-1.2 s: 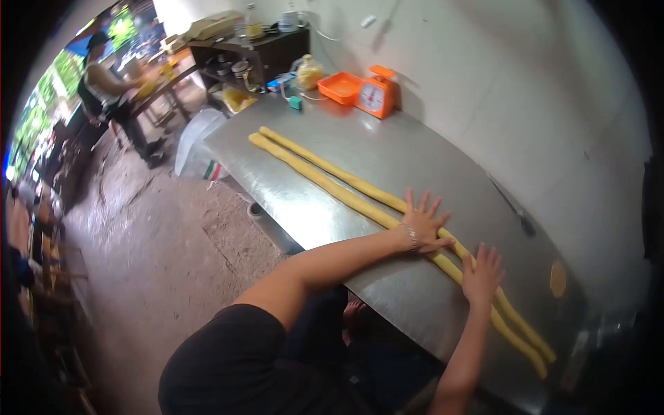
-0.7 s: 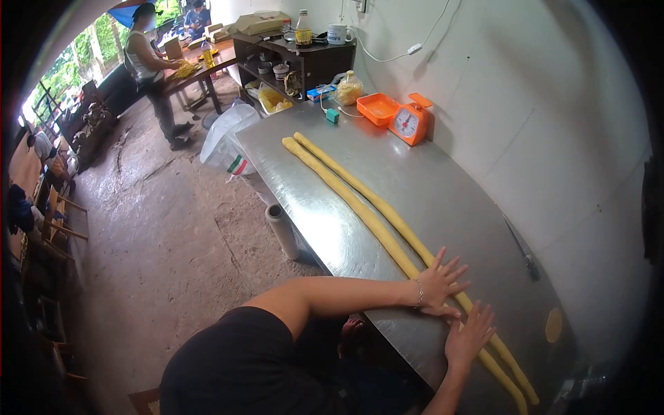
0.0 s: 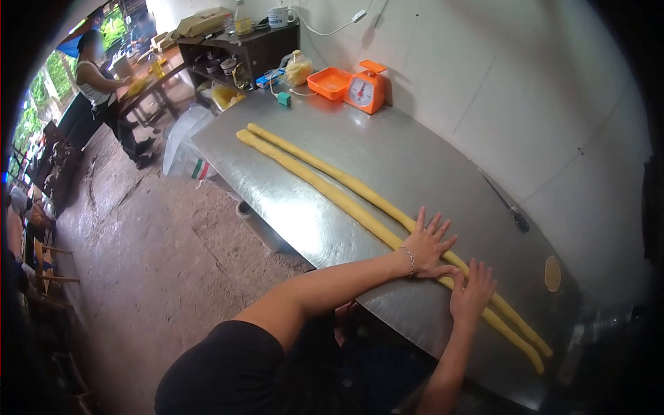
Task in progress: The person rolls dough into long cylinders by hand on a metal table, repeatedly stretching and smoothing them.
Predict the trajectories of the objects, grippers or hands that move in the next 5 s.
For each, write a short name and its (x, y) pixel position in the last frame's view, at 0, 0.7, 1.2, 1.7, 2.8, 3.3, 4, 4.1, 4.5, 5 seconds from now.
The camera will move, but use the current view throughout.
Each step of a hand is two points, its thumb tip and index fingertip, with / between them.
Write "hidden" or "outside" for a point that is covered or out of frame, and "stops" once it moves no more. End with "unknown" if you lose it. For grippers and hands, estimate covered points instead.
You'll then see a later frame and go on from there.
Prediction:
left hand: (456, 272)/(454, 234) (456, 265)/(451, 232) (467, 257)/(449, 243) (461, 260)/(446, 237) (460, 262)/(444, 243) (461, 262)/(448, 237) (461, 264)/(448, 237) stops
right hand: (459, 272)/(474, 262) (463, 271)/(474, 263) (470, 254)/(476, 253) (465, 263)/(476, 256) (446, 292)/(446, 281) (427, 379)/(407, 352) (441, 396)/(433, 367) (438, 394)/(442, 376) (442, 389)/(449, 361) (428, 397)/(431, 372)

